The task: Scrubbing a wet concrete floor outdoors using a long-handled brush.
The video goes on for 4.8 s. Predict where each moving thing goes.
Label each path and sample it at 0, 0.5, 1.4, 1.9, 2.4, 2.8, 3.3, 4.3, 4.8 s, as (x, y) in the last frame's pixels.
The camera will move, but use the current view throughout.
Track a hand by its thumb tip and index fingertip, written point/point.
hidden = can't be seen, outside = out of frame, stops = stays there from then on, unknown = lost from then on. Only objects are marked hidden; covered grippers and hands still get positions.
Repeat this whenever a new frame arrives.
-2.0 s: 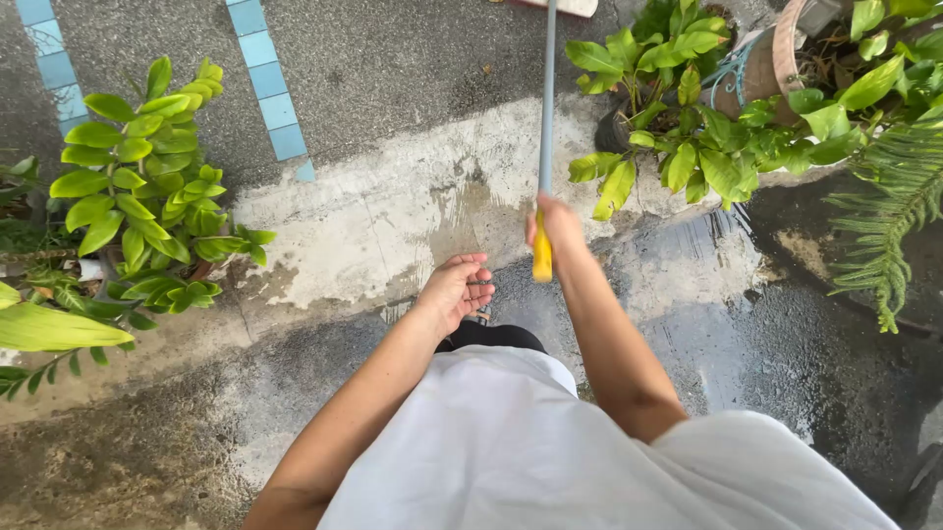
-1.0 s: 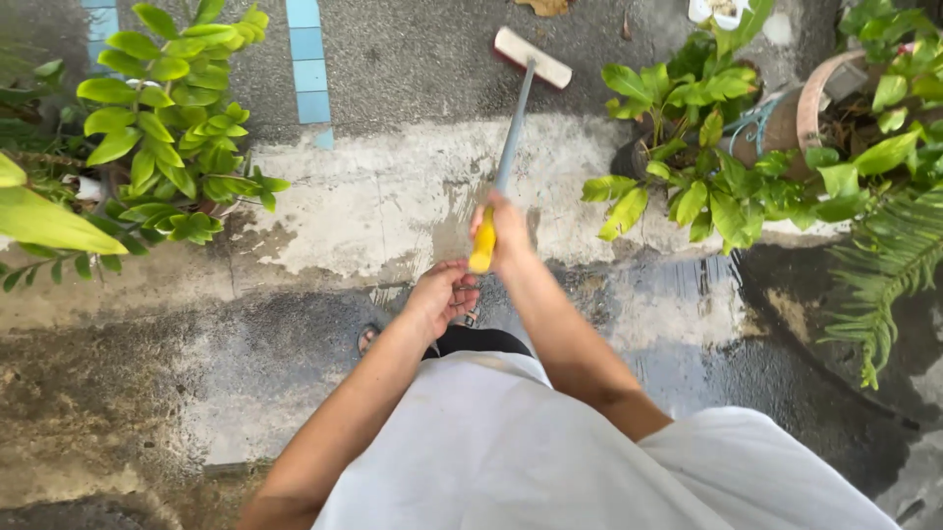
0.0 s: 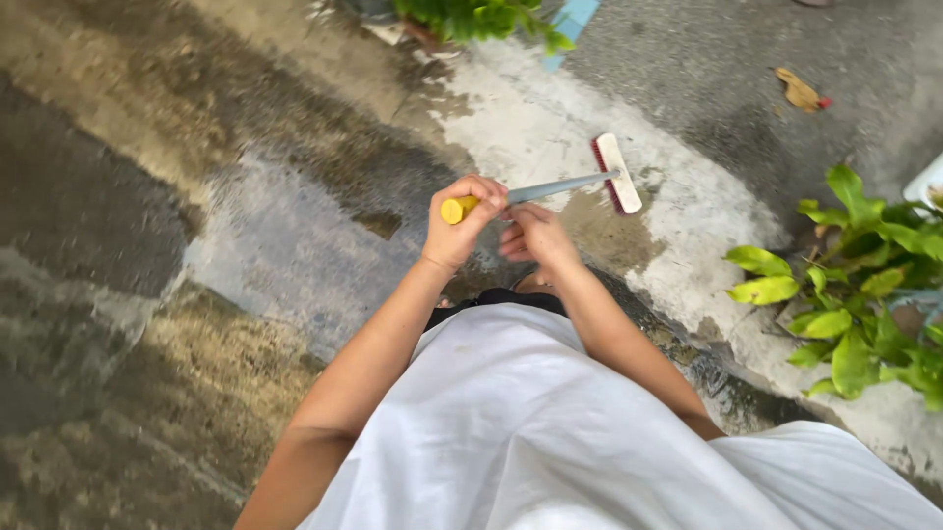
long-handled scrub brush with yellow grip: (542, 190) (412, 242) (179, 312) (131, 300) (16, 290) (95, 353) outside (169, 490) outside
left hand: (499, 202)/(488, 205) (366, 264)/(360, 273) (268, 329)/(255, 326) (212, 320)/(208, 337) outside (21, 451)/(83, 433) outside outside outside
right hand: (514, 210)/(502, 216) (410, 235)/(411, 229) (249, 321)/(254, 323) (186, 306)/(193, 314) (101, 282)/(98, 279) (173, 330)/(168, 333) outside (213, 428)/(201, 438) outside

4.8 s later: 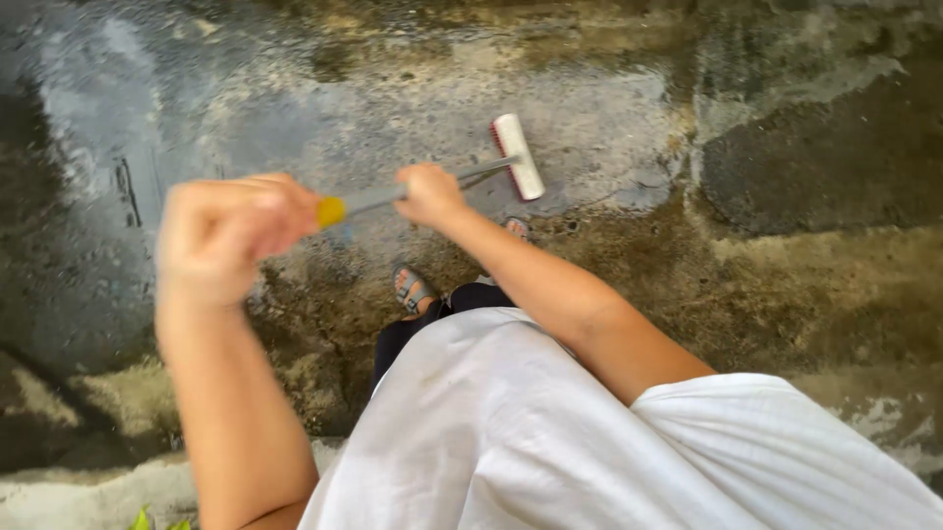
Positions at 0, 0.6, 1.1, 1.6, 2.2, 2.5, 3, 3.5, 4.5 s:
long-handled scrub brush with yellow grip: (395, 193) (322, 157) outside outside (151, 211) (128, 159) outside outside (108, 98)
left hand: (266, 216)/(264, 257) (214, 241)/(205, 260) (648, 2)/(638, 15) (565, 23)/(551, 41) outside outside outside outside outside
right hand: (398, 202)/(403, 195) (327, 166)/(356, 164) (632, 36)/(632, 23) (567, 59)/(565, 48) (199, 236)/(203, 232) (170, 197)/(196, 187) outside outside (193, 162)/(190, 155)

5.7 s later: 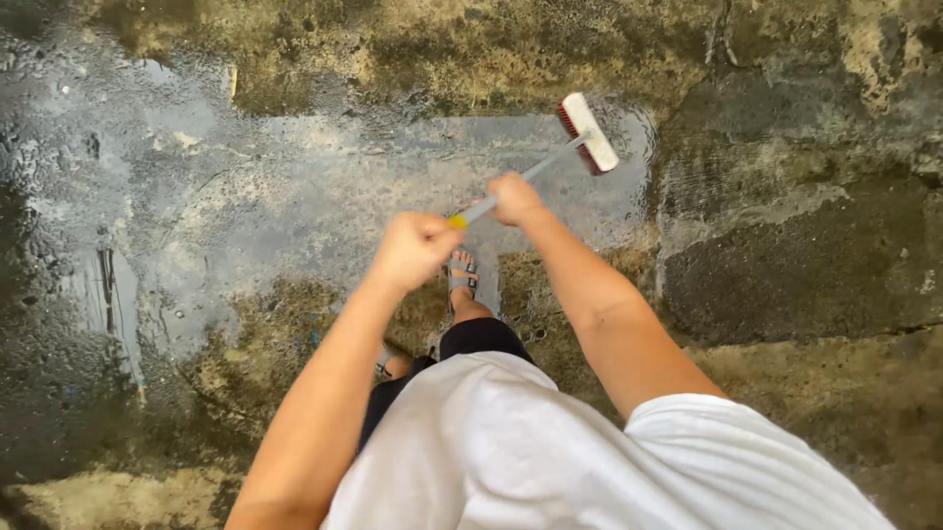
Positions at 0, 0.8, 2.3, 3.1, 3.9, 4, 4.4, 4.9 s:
long-handled scrub brush with yellow grip: (522, 178) (143, 453) (57, 524) (519, 184) (198, 406) (105, 483) (7, 526) (302, 158)
left hand: (458, 235)/(444, 250) outside outside (509, 225)/(476, 239) outside outside outside (220, 193)/(224, 231)
right hand: (473, 206)/(495, 204) (195, 394)/(203, 389) (137, 471)/(142, 465) (516, 190)/(523, 184) (232, 390)/(240, 376) (143, 463)/(155, 448) (124, 442)/(120, 435) (340, 167)/(342, 158)

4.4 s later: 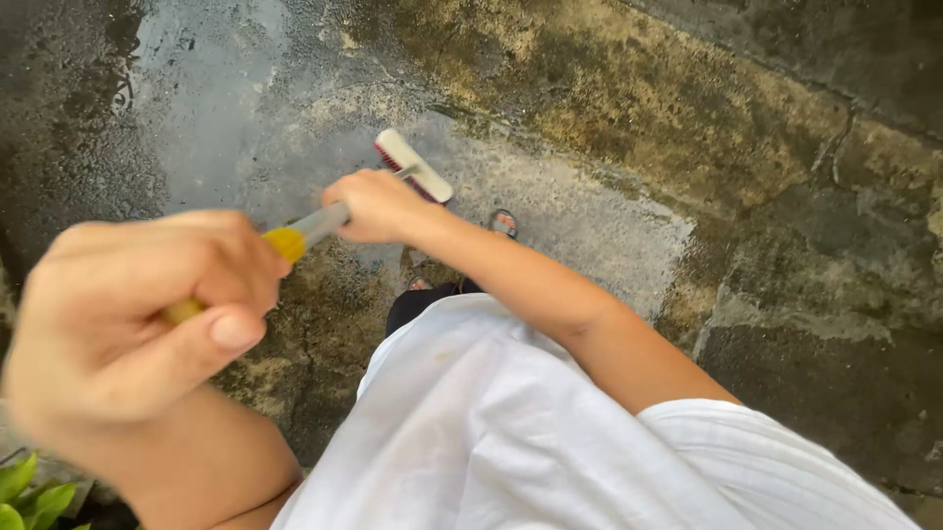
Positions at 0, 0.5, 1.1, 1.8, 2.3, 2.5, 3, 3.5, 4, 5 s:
long-handled scrub brush with yellow grip: (336, 215) (573, 64) (430, 107) (80, 188) (509, 2) outside outside outside outside (743, 101)
left hand: (256, 320)/(231, 329) (574, 41)/(547, 76) (321, 106)/(322, 136) outside outside/(454, 8) outside outside outside outside (665, 140)/(662, 155)
right hand: (340, 228)/(337, 221) (555, 98)/(560, 91) (412, 154)/(413, 146) (155, 222)/(167, 218) (476, 86)/(479, 80) (562, 47)/(565, 45) (677, 10)/(687, 11) outside outside (850, 72)/(777, 93)

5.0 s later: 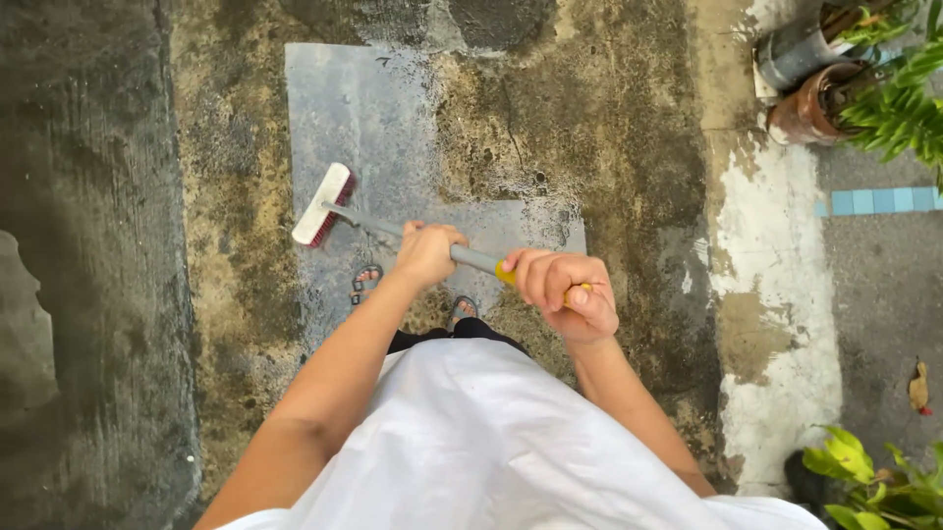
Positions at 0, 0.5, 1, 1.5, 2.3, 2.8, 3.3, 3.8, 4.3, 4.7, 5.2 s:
long-handled scrub brush with yellow grip: (454, 252) (248, 58) (299, 107) (508, 383) (184, 259) (212, 288) outside (449, 444) (221, 109) (339, 214) outside
left hand: (448, 260)/(463, 256) (309, 115)/(318, 95) (345, 160)/(363, 150) (564, 409)/(572, 400) (301, 282)/(316, 244) (296, 305)/(300, 281) outside (489, 437)/(481, 422) (268, 155)/(279, 136) (395, 265)/(403, 241) outside
right hand: (575, 295)/(562, 311) (292, 91)/(299, 125) (353, 137)/(355, 172) (708, 504)/outside (240, 339)/(250, 345) (251, 350)/(260, 369) outside outside (234, 157)/(234, 176) (424, 277)/(414, 297) outside

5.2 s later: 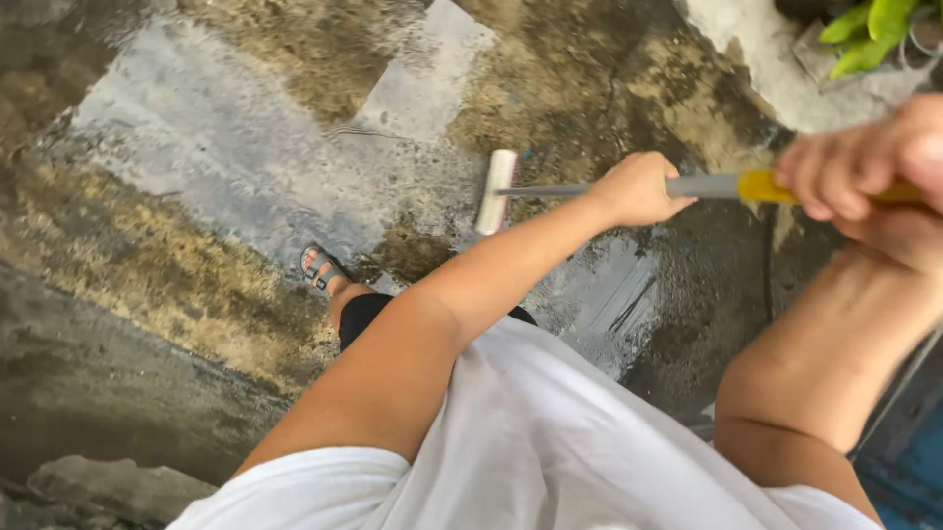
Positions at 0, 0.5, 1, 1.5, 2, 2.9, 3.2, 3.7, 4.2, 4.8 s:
long-handled scrub brush with yellow grip: (670, 187) (561, 82) (489, 63) (871, 205) outside (836, 43) outside outside outside outside
left hand: (691, 203)/(665, 200) (553, 116)/(541, 111) (483, 101)/(495, 87) (857, 227)/(830, 226) (919, 121)/(899, 119) (789, 89)/(791, 89) (933, 146)/(931, 153) outside (827, 19)/(837, 26) outside
right hand: (927, 150)/(880, 176) (794, 53)/(727, 103) (626, 51)/(607, 84) outside outside outside outside outside outside outside

